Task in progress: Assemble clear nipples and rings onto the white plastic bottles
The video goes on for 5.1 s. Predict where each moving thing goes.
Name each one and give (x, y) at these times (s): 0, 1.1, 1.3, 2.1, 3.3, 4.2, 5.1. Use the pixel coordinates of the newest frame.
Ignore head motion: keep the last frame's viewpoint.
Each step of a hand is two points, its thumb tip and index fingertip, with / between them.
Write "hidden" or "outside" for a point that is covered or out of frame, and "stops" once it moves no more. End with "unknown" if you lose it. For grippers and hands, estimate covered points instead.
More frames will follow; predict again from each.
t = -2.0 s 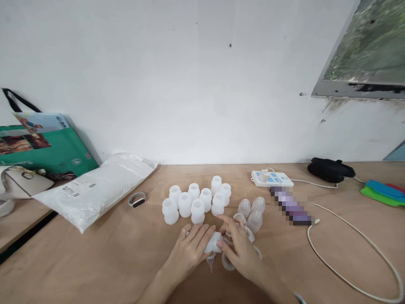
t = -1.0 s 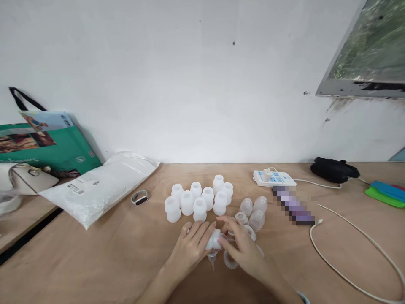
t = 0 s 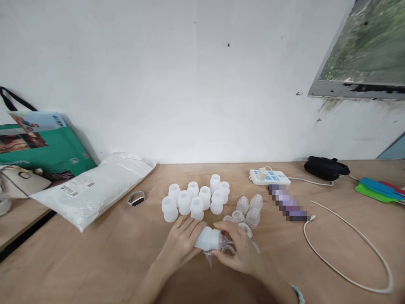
white plastic bottle: (202, 238) (202, 236) (202, 235) (210, 258) (179, 222) stops
clear ring with nipple: (218, 240) (218, 236) (217, 235) (224, 251) (178, 212) (177, 212) hidden
clear dome cap: (253, 217) (253, 218) (260, 221) (231, 253) (177, 210) stops
clear screw ring: (238, 217) (238, 217) (238, 217) hidden (229, 223) (224, 225) (214, 243)
clear silicone nipple: hidden hidden hidden hidden (194, 239) (188, 239) (209, 244)
left hand: (206, 239)/(211, 225) (199, 233)/(206, 222) (200, 233)/(206, 222) (218, 250)/(215, 241) (178, 227)/(171, 233) (187, 244)/(188, 238) (215, 252)/(210, 245)
right hand: (214, 249)/(213, 234) (255, 204)/(260, 204) (254, 220)/(253, 210) (220, 259)/(221, 242) (233, 224)/(229, 223) (224, 233)/(219, 220) (211, 257)/(218, 242)

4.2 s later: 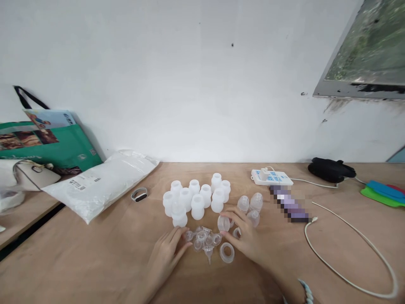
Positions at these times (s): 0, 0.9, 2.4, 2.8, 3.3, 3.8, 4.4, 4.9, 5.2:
white plastic bottle: (169, 203) (169, 203) (169, 203) (169, 203) (166, 203) (182, 229) (197, 254) (206, 247) (206, 249)
clear screw ring: (224, 223) (213, 240) (208, 245) (210, 245) (215, 238) (218, 230) (219, 236) (222, 235) (223, 234)
clear silicone nipple: (189, 236) (209, 241) (216, 243) (217, 245) (223, 236) (227, 230) (226, 234) (229, 232) (230, 229)
left hand: (187, 240)/(188, 235) (214, 248)/(209, 242) (217, 253)/(210, 237) (218, 269)/(213, 237) (167, 207)/(164, 200) (188, 239)/(189, 218) (206, 240)/(216, 249) (211, 256)/(218, 231) (216, 251)/(220, 239)
right hand: (223, 231)/(219, 218) (210, 252)/(217, 239) (223, 238)/(228, 245) (214, 255)/(208, 238) (215, 248)/(214, 231) (220, 238)/(219, 220) (221, 244)/(215, 232) (218, 235)/(220, 239) (224, 236)/(218, 221)

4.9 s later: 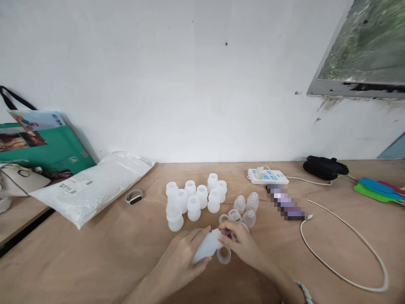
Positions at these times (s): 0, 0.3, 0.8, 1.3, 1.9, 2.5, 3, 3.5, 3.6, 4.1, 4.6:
white plastic bottle: (202, 249) (202, 252) (205, 250) (200, 259) (199, 262) (207, 248) (205, 244) (205, 243) (204, 241) (201, 239) (200, 248)
clear silicone nipple: (226, 233) (227, 229) (227, 233) (227, 233) hidden hidden (227, 236) (227, 238) (226, 236) (222, 233) (224, 243)
clear dome cap: (249, 218) (249, 218) (249, 218) (249, 218) (249, 218) (249, 218) (249, 218) (249, 218) (249, 217) (250, 216) (222, 242)
left hand: (208, 258)/(214, 232) (213, 253)/(217, 240) (216, 257)/(219, 239) (205, 233)/(218, 251) (204, 234)/(219, 265) (216, 256)/(216, 237) (201, 248)/(209, 235) (201, 244)/(208, 229) (201, 242)/(207, 228) (195, 240)/(203, 227) (200, 247)/(206, 233)
right hand: (214, 236)/(217, 240) (220, 238)/(215, 222) (216, 237)/(216, 230) (221, 253)/(213, 232) (221, 255)/(216, 241) (220, 245)/(213, 229) (216, 253)/(213, 233) (216, 238)/(223, 238) (228, 221)/(230, 221) (253, 203)/(257, 206) (224, 247)/(219, 233)

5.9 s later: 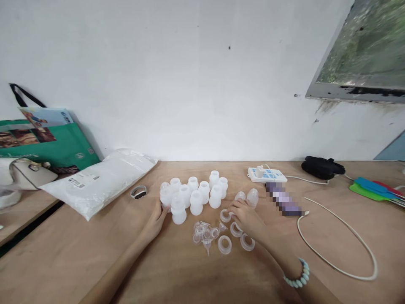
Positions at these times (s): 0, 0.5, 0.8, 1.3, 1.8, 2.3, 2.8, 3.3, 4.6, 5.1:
white plastic bottle: (196, 203) (196, 203) (196, 203) (196, 203) (196, 203) (196, 203) (196, 203) (196, 203) (199, 211) (203, 225)
clear screw ring: (225, 215) (224, 213) (221, 209) (223, 211) (215, 220) (213, 220) (213, 231) (211, 231) (224, 218) (220, 219)
clear silicone nipple: (198, 227) (198, 227) (198, 228) (202, 223) (211, 224) (216, 224) (219, 236) (219, 236) (231, 221) (227, 222)
left hand: (168, 204)/(169, 196) (167, 219)/(168, 204) (197, 235)/(200, 232) (199, 223)/(201, 227) (210, 224)/(216, 230) (214, 228)/(213, 232) (222, 243)/(220, 227) (220, 243)/(217, 227) (195, 216)/(206, 209) (209, 226)/(215, 219)
right hand: (232, 214)/(227, 216) (229, 215)/(225, 218) (225, 215)/(222, 218) (224, 219)/(226, 200) (215, 230)/(213, 214) (217, 225)/(221, 231) (218, 231)/(230, 244) (223, 231)/(235, 246) (220, 227)/(221, 211) (220, 228)/(219, 211)

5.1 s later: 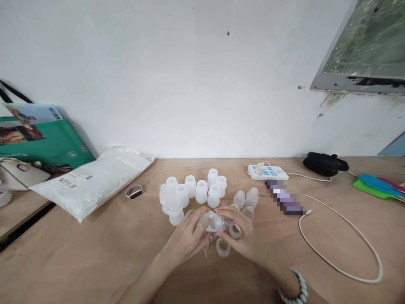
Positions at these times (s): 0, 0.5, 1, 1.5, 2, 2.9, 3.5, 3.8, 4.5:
white plastic bottle: (200, 226) (205, 230) (210, 233) (207, 231) (208, 231) (208, 232) (209, 235) stops
clear screw ring: (217, 223) (222, 223) (224, 226) (224, 223) (223, 223) (223, 225) (224, 227) (223, 226) (224, 229)
left hand: (206, 228)/(213, 221) (209, 234)/(214, 215) (211, 238)/(222, 222) (211, 238)/(217, 218) (211, 238)/(218, 218) (212, 240)/(219, 220) (211, 242)/(219, 221) (212, 241)/(219, 220) (217, 244)/(219, 224)
right hand: (218, 231)/(216, 213) (224, 229)/(214, 216) (218, 226)/(225, 229) (220, 234)/(217, 219) (220, 237)/(215, 216) (223, 237)/(217, 206) (223, 223)/(220, 207) (223, 234)/(220, 206) (218, 220)/(224, 232)

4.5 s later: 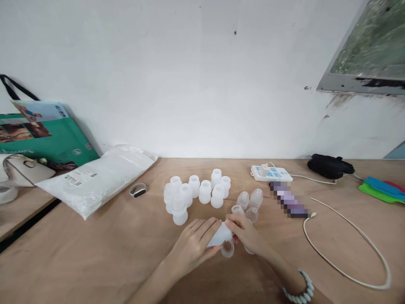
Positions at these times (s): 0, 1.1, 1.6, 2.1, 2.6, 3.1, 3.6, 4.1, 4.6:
white plastic bottle: (216, 236) (208, 227) (208, 228) (207, 230) (206, 217) (197, 202) stops
clear screw ring: (228, 230) (220, 220) (221, 220) (220, 221) (218, 206) hidden hidden hidden hidden
clear dome cap: (243, 200) (243, 199) (232, 212) (229, 219) (225, 200) (196, 188) stops
clear screw ring: (237, 210) (237, 210) (237, 210) (237, 210) (237, 210) (237, 210) (237, 210) (237, 211) (228, 213)
left hand: (222, 245)/(223, 224) (215, 234)/(215, 213) (215, 235)/(214, 213) (214, 236)/(212, 217) (209, 233)/(202, 208) (186, 226)/(192, 221) (200, 222)/(207, 218) (194, 229)/(199, 231) (195, 223)/(200, 224)
right hand: (223, 220)/(228, 233) (242, 197)/(241, 197) (234, 213)/(228, 202) (226, 225)/(221, 210) (222, 202)/(217, 194) (195, 195)/(191, 187) (229, 192)/(223, 190) (245, 226)/(236, 219) (227, 220)/(221, 209)

